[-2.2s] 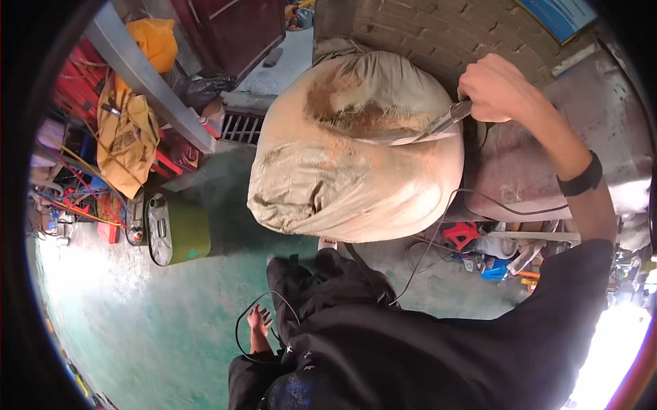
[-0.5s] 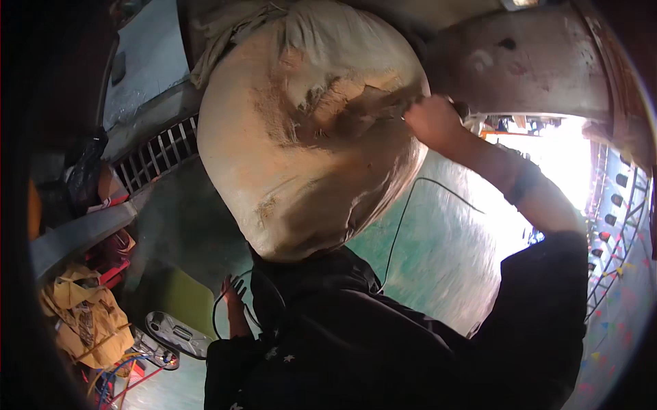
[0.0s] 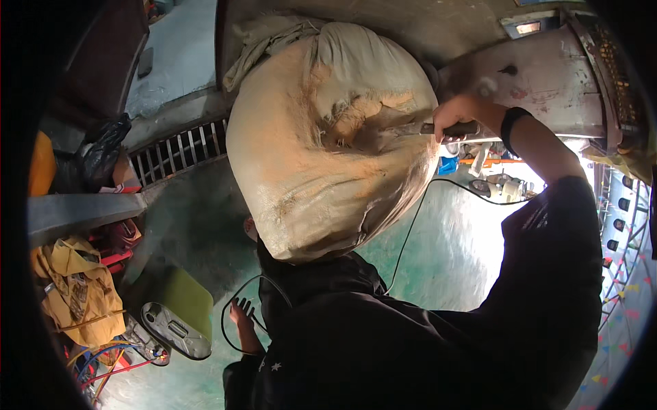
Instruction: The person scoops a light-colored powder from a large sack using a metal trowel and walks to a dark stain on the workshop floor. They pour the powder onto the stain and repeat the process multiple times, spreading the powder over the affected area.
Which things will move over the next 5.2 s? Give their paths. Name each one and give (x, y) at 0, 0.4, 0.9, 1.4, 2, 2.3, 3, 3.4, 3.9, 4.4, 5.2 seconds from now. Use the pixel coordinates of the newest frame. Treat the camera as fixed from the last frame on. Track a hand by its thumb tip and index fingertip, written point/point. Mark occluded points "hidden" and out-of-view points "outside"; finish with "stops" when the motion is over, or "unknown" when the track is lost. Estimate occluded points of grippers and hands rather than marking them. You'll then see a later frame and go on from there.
short-handled metal shovel: (402, 130) (392, 138) (401, 136) (393, 101) (399, 152) (401, 134) (429, 174) (445, 231) (466, 270) (465, 295) (483, 301)
left hand: (233, 298)/(237, 296) (234, 289)/(237, 287) (216, 263)/(218, 263) (215, 249)/(215, 250) (223, 240)/(224, 244) (233, 234)/(235, 238) (253, 244)/(252, 245) (283, 257)/(280, 257) (352, 237)/(343, 234) (447, 239)/(443, 237) (479, 242)/(476, 242)
right hand: (436, 141)/(445, 139) (428, 169)/(434, 170) (432, 188)/(435, 190) (408, 137)/(414, 142) (423, 211)/(423, 214) (420, 185)/(418, 189) (456, 234)/(455, 237) (453, 286)/(450, 280) (456, 306)/(453, 304) (456, 310)/(453, 310) (480, 301)/(480, 302)

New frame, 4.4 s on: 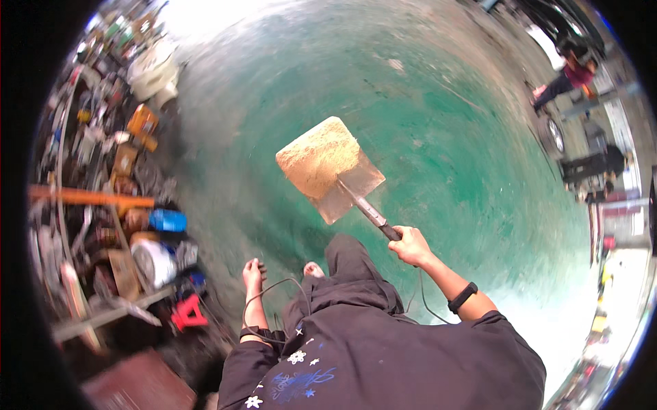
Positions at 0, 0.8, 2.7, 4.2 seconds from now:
short-handled metal shovel: (351, 195) (363, 28) outside outside
left hand: (257, 261)/(258, 261) (245, 96)/(247, 103) outside outside
right hand: (394, 243)/(394, 237) (365, 44)/(366, 45) outside outside

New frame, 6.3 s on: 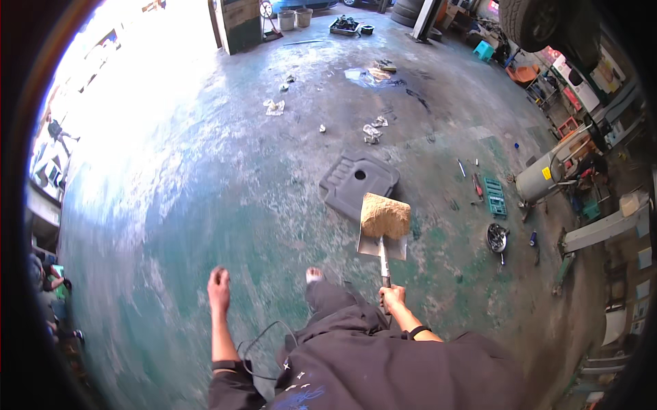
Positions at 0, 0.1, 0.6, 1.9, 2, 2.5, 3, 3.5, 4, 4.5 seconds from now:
short-handled metal shovel: (382, 245) (370, 209) (335, 103) (363, 59) (364, 60) (381, 65) (382, 63) (391, 62) (392, 61) (411, 68)
left hand: (225, 273)/(223, 268) (234, 274)/(233, 275) (216, 190)/(219, 196) (289, 30)/(287, 33) (292, 37)/(290, 40) (344, 40)/(341, 42) (346, 49)/(344, 52) (341, 45)/(339, 48) (351, 46)/(350, 49) (346, 47)/(344, 50)
right hand: (382, 289)/(383, 291) (370, 252)/(372, 253) (335, 124)/(336, 124) (357, 62)/(358, 63) (358, 64)/(358, 64) (378, 70)/(378, 70) (381, 68)/(382, 68) (389, 65)/(390, 66) (389, 65)/(390, 66) (404, 72)/(405, 72)

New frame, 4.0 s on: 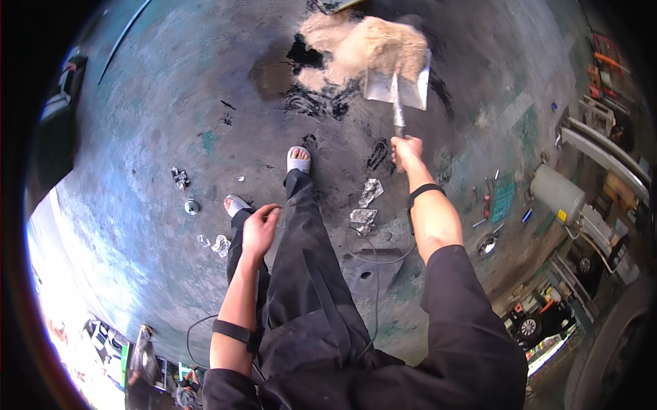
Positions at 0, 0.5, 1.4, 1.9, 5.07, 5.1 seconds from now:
short-handled metal shovel: (396, 92) (451, 125) (347, 95) (339, 106) (304, 370) (307, 371)
left hand: (276, 212)/(277, 208) (259, 205)/(259, 204) (255, 214)/(257, 212) (287, 202)/(287, 200) (351, 355)/(350, 353) (352, 355)/(351, 353)
right hand: (394, 142)/(396, 142) (433, 165)/(435, 167) (360, 145)/(363, 147) (359, 162)/(362, 162) (297, 372)/(295, 371) (300, 373)/(298, 372)

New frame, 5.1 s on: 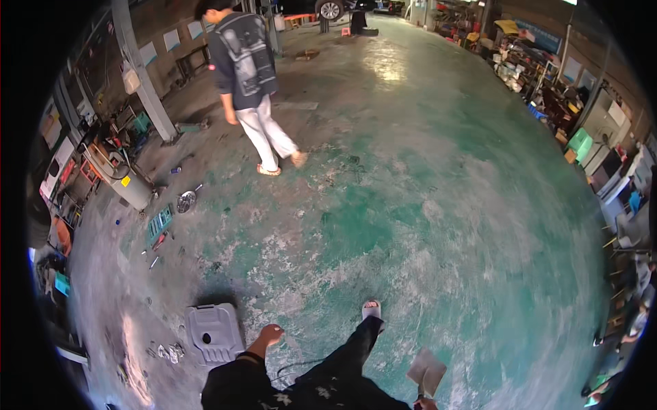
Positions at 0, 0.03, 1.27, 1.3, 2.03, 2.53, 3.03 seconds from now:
short-handled metal shovel: (424, 378) (429, 370) (477, 146) (477, 141) (488, 105) (482, 89) (482, 80)
left hand: (284, 331)/(283, 333) (289, 325)/(288, 328) (404, 125)/(401, 131) (407, 121)/(405, 126) (434, 95)/(431, 98) (448, 66)/(446, 68) (448, 62)/(446, 64)
right hand: (419, 398)/(416, 403) (424, 392)/(420, 396) (481, 153)/(482, 155) (482, 147)/(483, 149) (488, 109)/(489, 109) (483, 91)/(484, 91) (483, 81)/(483, 82)

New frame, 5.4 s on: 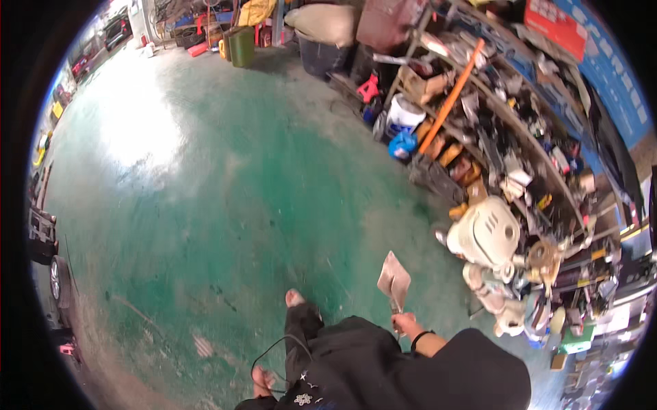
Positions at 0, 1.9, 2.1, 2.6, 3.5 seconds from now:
short-handled metal shovel: (394, 287) outside outside hidden hidden
left hand: (260, 365)/(263, 369) (245, 63)/(247, 67) (248, 57)/(247, 61) (262, 37)/(261, 41) (321, 91)/(320, 92)
right hand: (392, 319)/(394, 322) outside outside (311, 11)/(313, 11) (244, 86)/(244, 89)

